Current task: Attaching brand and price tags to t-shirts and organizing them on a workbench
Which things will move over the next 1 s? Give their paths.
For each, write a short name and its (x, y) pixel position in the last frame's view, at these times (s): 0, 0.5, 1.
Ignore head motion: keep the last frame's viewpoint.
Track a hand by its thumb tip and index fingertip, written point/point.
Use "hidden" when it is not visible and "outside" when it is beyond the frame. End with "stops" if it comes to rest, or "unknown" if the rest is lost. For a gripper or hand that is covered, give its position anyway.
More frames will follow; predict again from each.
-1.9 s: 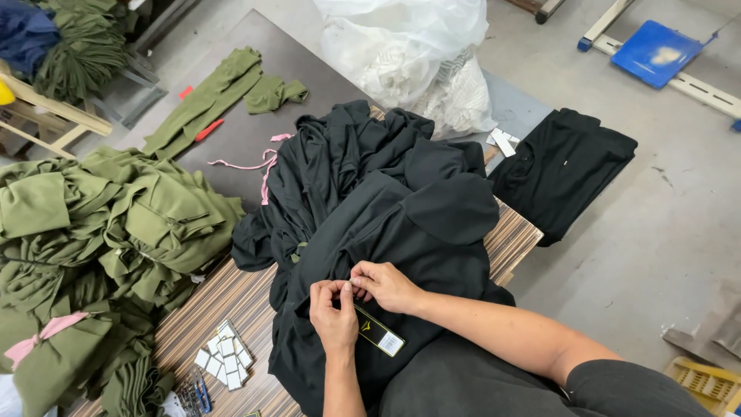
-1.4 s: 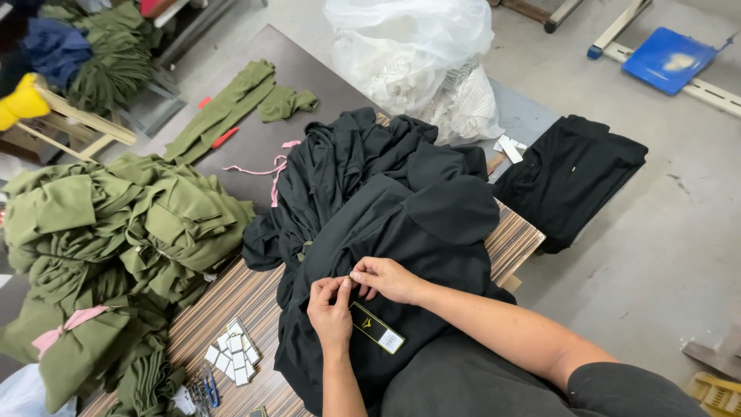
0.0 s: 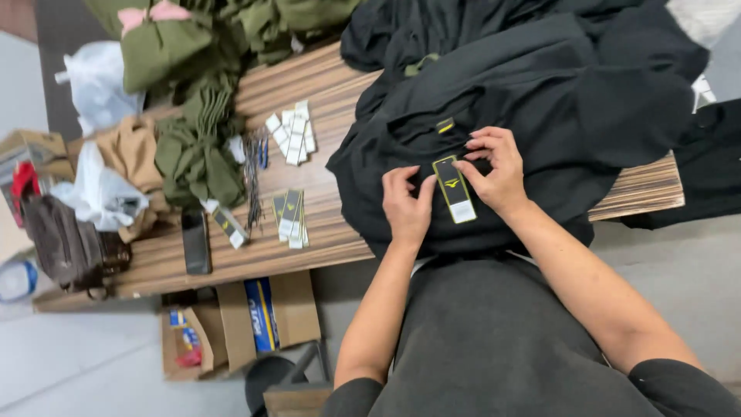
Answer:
black t-shirt: (509, 133) (495, 143) (493, 159)
left hand: (430, 175)/(415, 168) (403, 198)/(397, 195) (376, 241)/(360, 236)
right hand: (456, 159)/(469, 142) (520, 179)/(530, 176) (592, 204)/(609, 196)

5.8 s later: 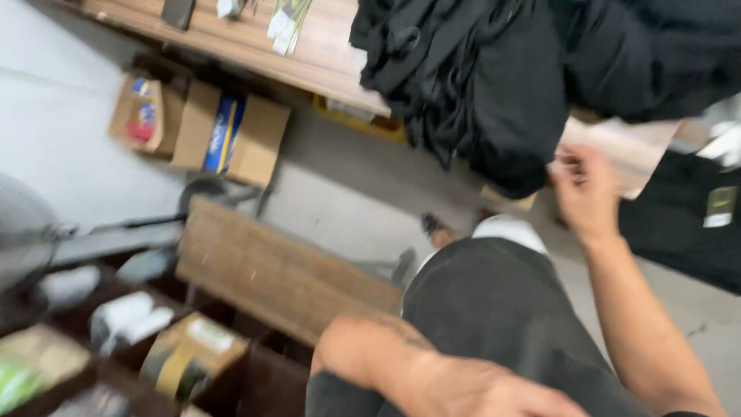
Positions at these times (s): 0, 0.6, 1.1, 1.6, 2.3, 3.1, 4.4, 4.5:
bundle of black t-shirts: (498, 70) outside outside outside outside outside outside outside
left hand: (527, 377)/(513, 388) (487, 92)/(456, 69) (447, 70)/(435, 58) outside outside outside outside outside
right hand: (554, 166)/(563, 146) (499, 125)/(515, 112) outside outside (486, 52)/(499, 38) outside (606, 50)/(594, 65) (433, 51)/(434, 114)

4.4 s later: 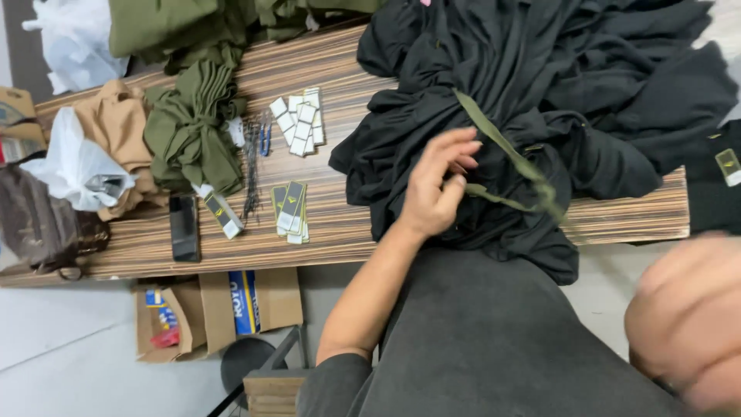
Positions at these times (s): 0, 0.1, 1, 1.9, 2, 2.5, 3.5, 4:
bundle of black t-shirts: (509, 116) (509, 116) (509, 116) (541, 158) (543, 158) (536, 155) (513, 134) (520, 107)
knotted olive fabric strip: (527, 171) (536, 205) (360, 113) (344, 114) stops
short olive fabric strip: hidden hidden (561, 210) (603, 191) (618, 222) (549, 159) stops
left hand: (459, 170)/(477, 146) (464, 152)/(492, 127) (460, 131)/(433, 102) (446, 192)/(446, 176) (448, 194)/(448, 180) (457, 202)/(454, 186) (436, 165)/(405, 136) (454, 157)/(418, 115)
right hand: (713, 262)/(703, 270) outside (568, 228)/(607, 195) (627, 185)/(652, 171) (618, 208)/(654, 201) (576, 270)/(584, 233) (581, 157)/(592, 61) (570, 94)/outside

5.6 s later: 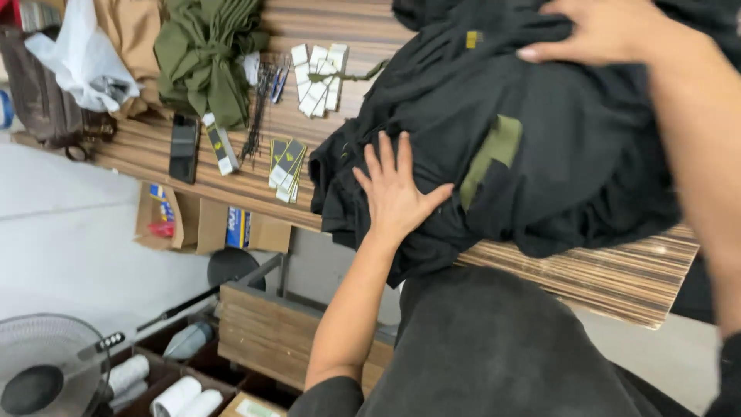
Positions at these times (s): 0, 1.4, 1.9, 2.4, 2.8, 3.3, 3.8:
bundle of black t-shirts: (509, 127) (524, 245) stops
short olive fabric strip: (491, 156) (479, 253) hidden hidden hidden hidden hidden
black t-shirt: hidden hidden hidden (514, 313) (548, 279) (463, 293) (499, 217)
left hand: (451, 185)/(403, 134) (450, 275)/(448, 266) (433, 235)/(417, 208) (343, 343)/(331, 337) outside (273, 362)/(264, 363) (684, 242)/(737, 221)

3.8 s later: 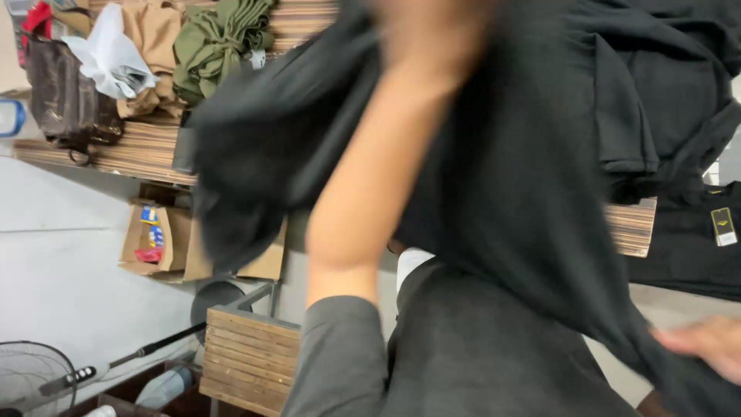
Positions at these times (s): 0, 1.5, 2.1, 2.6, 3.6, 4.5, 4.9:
black and yellow hang tag: hidden (287, 143) (287, 143) (292, 134) (308, 178) (326, 155) (342, 155)
white three-panel tag: hidden hidden hidden hidden (318, 178) (333, 150) (343, 178)
left hand: (640, 89)/(667, 16) (395, 157)/(391, 146) (434, 100)/(429, 73) (291, 119)/(289, 117) (305, 161)/(312, 164) (312, 164)/(315, 162) (299, 140)/(308, 144)

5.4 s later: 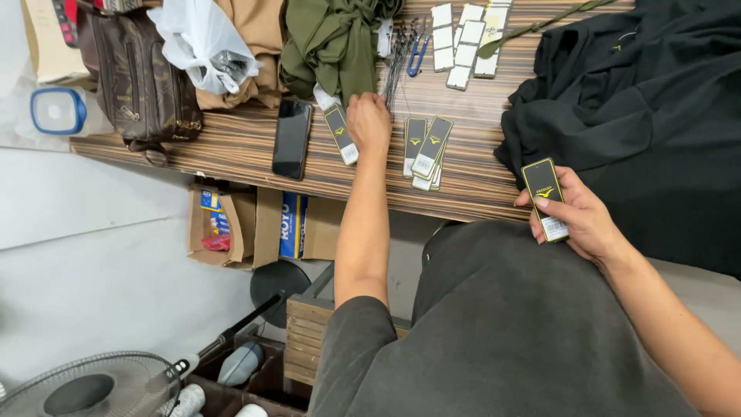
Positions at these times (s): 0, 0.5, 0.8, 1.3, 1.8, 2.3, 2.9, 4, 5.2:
black and yellow hang tag: (545, 200) (543, 197) (547, 198) (552, 195) (577, 190) (581, 190) (573, 189) (559, 188) outside
thin black tag string: hidden hidden (375, 89) (359, 83) (422, 113) hidden hidden (518, 221) outside
left hand: (379, 96)/(375, 100) (368, 95)/(368, 98) (371, 88)/(371, 87) (360, 79)/(359, 75) (425, 115)/(422, 104) (430, 144)/(431, 139) (313, 138)/(280, 125) (518, 229)/(523, 219) outside
right hand: (537, 201)/(537, 178) (536, 197)/(535, 177) (539, 197)/(538, 177) (540, 194)/(539, 181) (554, 194)/(544, 181) (550, 189)/(544, 188) (543, 190)/(535, 187) (524, 190)/(524, 189) outside/(740, 202)

